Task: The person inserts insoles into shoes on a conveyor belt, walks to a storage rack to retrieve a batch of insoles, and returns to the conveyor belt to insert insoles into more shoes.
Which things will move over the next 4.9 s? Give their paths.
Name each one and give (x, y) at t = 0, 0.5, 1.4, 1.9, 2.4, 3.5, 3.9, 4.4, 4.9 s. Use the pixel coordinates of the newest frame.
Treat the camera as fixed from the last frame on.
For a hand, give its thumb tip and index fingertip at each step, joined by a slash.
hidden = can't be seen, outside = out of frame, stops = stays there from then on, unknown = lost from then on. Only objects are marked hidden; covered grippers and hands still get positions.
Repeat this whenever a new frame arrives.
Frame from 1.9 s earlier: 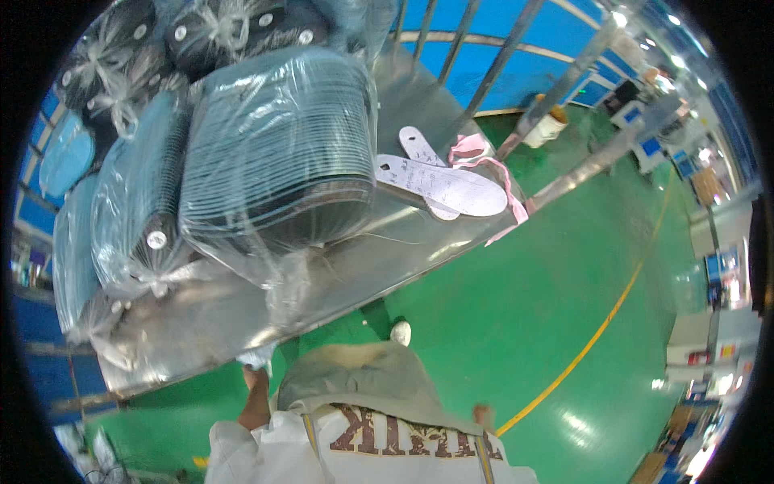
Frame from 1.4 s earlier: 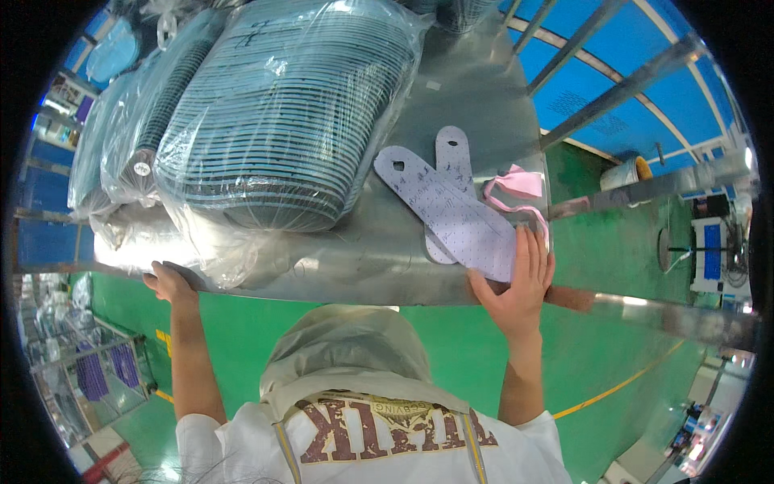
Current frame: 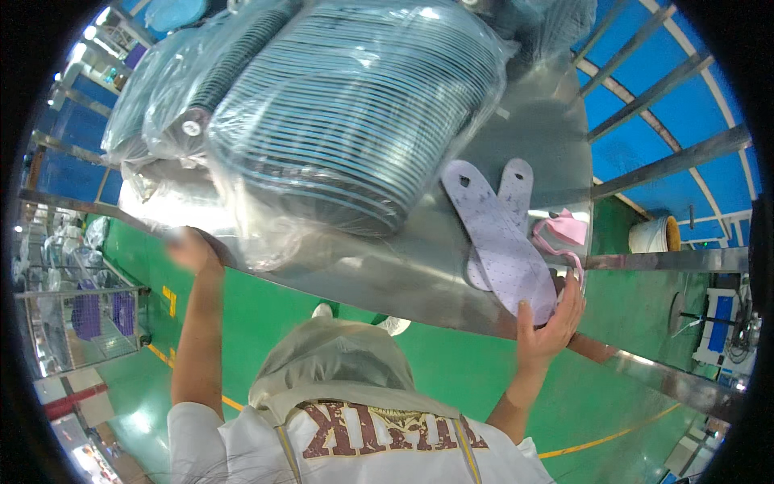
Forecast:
metal cart with bagged insoles: (363, 194) (341, 128) (139, 111) hidden hidden hidden hidden hidden hidden
left hand: (191, 227)/(172, 238) (213, 295)/(216, 269) (159, 373)/(164, 375) (94, 273)/(97, 274) (85, 234)/(87, 233) (79, 246)/(79, 248) (78, 198)/(79, 199) (87, 124)/(89, 124) (92, 88)/(94, 86)
right hand: (526, 300)/(574, 275) (548, 329)/(577, 329) (131, 213)/(134, 208) (139, 216)/(144, 212) (89, 220)/(91, 218) (93, 174)/(95, 175) (93, 161)/(96, 160) (98, 145)/(100, 146) (96, 102)/(98, 99)

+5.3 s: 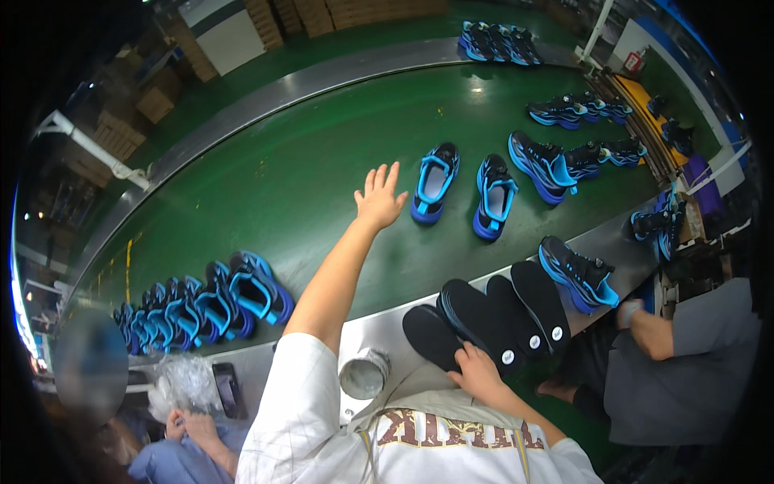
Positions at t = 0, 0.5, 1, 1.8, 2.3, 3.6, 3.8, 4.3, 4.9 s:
black and blue sneaker: (434, 183) (421, 202) (409, 241) (422, 245) (417, 247) (402, 240) (400, 238) (395, 233) (395, 233)
black and blue sneaker: (493, 197) (493, 197) (493, 197) (493, 197) (493, 197) (493, 197) (493, 197) (493, 197) (459, 215)
black insole with blue underside: hidden (489, 278) (423, 244) (439, 245) (425, 249) (409, 246) (408, 244) (400, 239) (400, 239)
black insole with blue underside: hidden hidden hidden hidden hidden (492, 314) (492, 314) (504, 311) (519, 239)
left hand: (409, 196)/(399, 164) (425, 166)/(416, 160) (400, 207)/(399, 217) (403, 213)/(401, 212) (394, 214)/(387, 208) (387, 223)/(385, 211) (382, 221)/(378, 214) (448, 175)/(446, 165) (459, 187)/(444, 181)
right hand: (452, 381)/(459, 362) (513, 295)/(515, 288) (439, 253)/(442, 252) (429, 254)/(431, 253) (430, 266)/(433, 262) (487, 314)/(491, 288) (508, 347)/(515, 318) (520, 344)/(530, 318) (526, 236)/(527, 240)

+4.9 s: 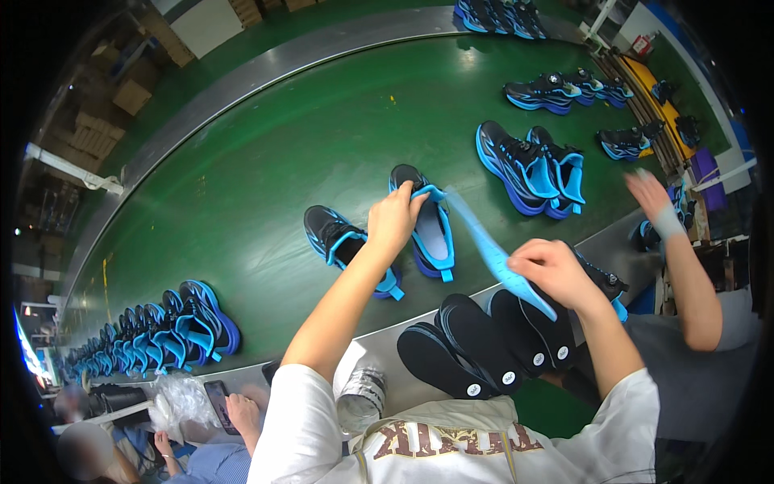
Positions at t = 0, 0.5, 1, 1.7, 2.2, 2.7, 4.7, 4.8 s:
black and blue sneaker: (426, 224) (432, 231) (433, 231) (436, 237) (431, 232) (414, 226) (364, 231) (364, 231)
black and blue sneaker: (514, 167) (514, 167) (514, 167) (514, 167) (514, 167) (514, 167) (456, 231) (452, 230)
black insole with blue underside: (496, 257) (441, 234) (442, 235) (441, 240) (442, 244) (419, 233) (370, 236) (370, 236)
black insole with blue underside: hidden hidden hidden hidden hidden hidden (496, 245) (474, 240)
left hand: (425, 193)/(408, 185) (420, 205)/(405, 219) (421, 207)/(408, 223) (414, 207)/(403, 203) (427, 231)/(418, 208) (384, 216)/(381, 209) (455, 196)/(439, 198) (454, 196)/(438, 202)
right hand: (502, 264)/(504, 265) (447, 253)/(446, 243) (446, 252)/(447, 250) (451, 260)/(454, 257) (455, 285)/(457, 271) (447, 288)/(445, 271) (503, 262)/(504, 261) (490, 255)/(488, 254)

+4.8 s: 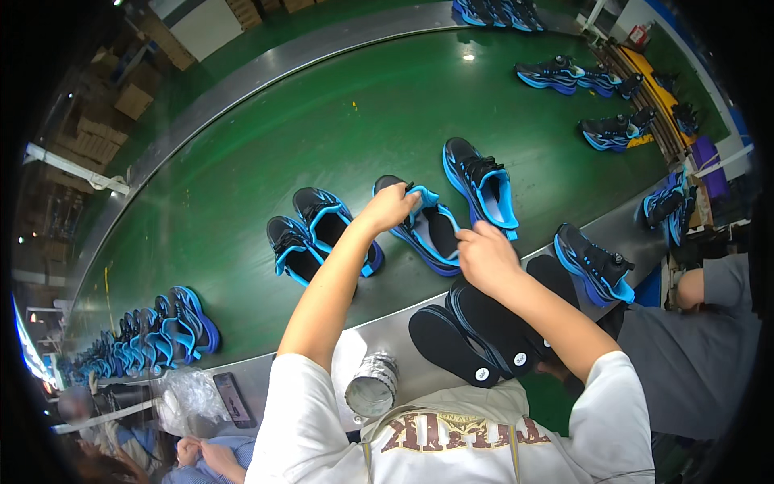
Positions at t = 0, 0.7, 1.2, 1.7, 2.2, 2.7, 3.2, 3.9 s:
black and blue sneaker: (418, 226) (424, 228) (431, 239) stops
black insole with blue underside: (443, 236) (455, 248) (452, 330) stops
patterned silver jar: (373, 385) (373, 385) (373, 385) (382, 372) (396, 373) (404, 373) stops
stack of black and blue insoles: (530, 304) (530, 304) (530, 304) (530, 304) (530, 304) (530, 304) (528, 297) (569, 347)
stack of black and blue insoles: (553, 281) (553, 281) (553, 281) (553, 281) (553, 281) (553, 281) (554, 289) (610, 286)
left hand: (419, 192)/(405, 200) (424, 214)/(411, 203) (382, 233)/(393, 238) (389, 380)/(389, 366) (409, 385)/(413, 380) (477, 376)/(477, 368) (552, 323)/(535, 329) (561, 399)/(576, 362)
right hand: (456, 250)/(456, 250) (471, 297)/(473, 276) (468, 372)/(465, 350) (460, 365)/(458, 336) (451, 368)/(462, 332) (572, 317)/(579, 299) (559, 295)/(561, 277) (598, 311)/(626, 273)

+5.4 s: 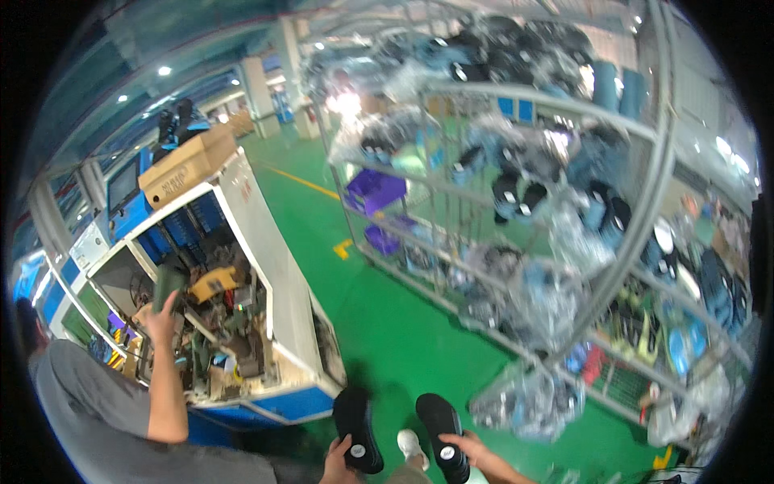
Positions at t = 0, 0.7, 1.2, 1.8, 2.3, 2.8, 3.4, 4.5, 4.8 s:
stack of black and blue insoles: (358, 430) (341, 162) (331, 59) (351, 61) stops
stack of black and blue insoles: (443, 437) (427, 173) (363, 49) (379, 50) (369, 50) stops
thin bunch of black and blue insoles: hidden (466, 73) (466, 73) (466, 73) (466, 73) (466, 73) (466, 73) (487, 72) (437, 54)
left hand: (343, 436)/(347, 434) (318, 159)/(327, 158) (327, 48)/(332, 49) (348, 54)/(349, 56) (337, 47)/(342, 51) (395, 62)/(396, 55) (424, 69)/(428, 39) (427, 61)/(425, 33) (448, 70)/(452, 59)
right hand: (439, 441)/(448, 438) (434, 166)/(426, 164) (360, 35)/(360, 40) (366, 40)/(371, 49) (362, 40)/(384, 38) (447, 9)/(464, 13) (470, 41)/(492, 55) (503, 74)/(514, 70) (452, 105)/(453, 85)

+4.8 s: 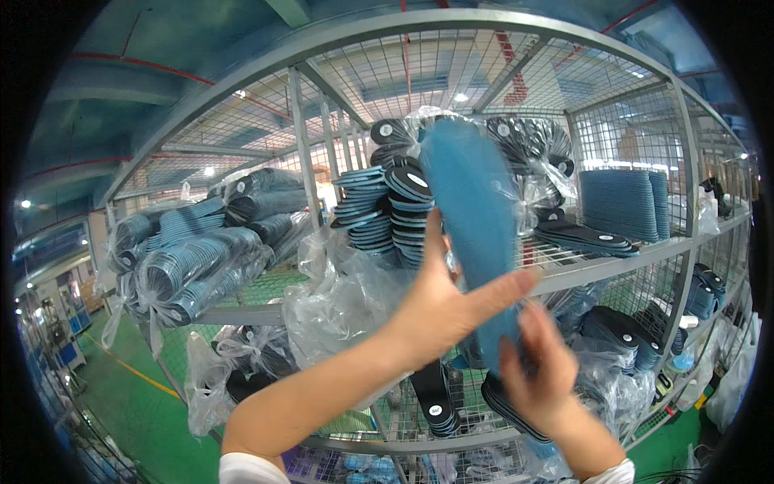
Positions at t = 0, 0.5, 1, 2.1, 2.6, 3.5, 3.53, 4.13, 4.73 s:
thin bunch of black and blue insoles: (475, 230) (445, 270) (481, 322) (448, 184) (518, 145) hidden hidden hidden hidden
thick stack of black and blue insoles: (364, 212) (364, 212) (364, 212) (385, 209) (425, 153) hidden hidden hidden hidden
thick stack of black and blue insoles: (410, 215) (410, 215) (410, 215) (437, 226) (498, 193) hidden hidden hidden hidden
left hand: (518, 282)/(453, 229) (491, 320)/(446, 267) (487, 334)/(487, 274) (388, 167)/(390, 211) (460, 143)/(465, 143) unknown
right hand: (497, 356)/(519, 316) (452, 386)/(475, 343) (489, 332)/(495, 284) (449, 174)/(428, 201) (562, 160)/(524, 161) unknown

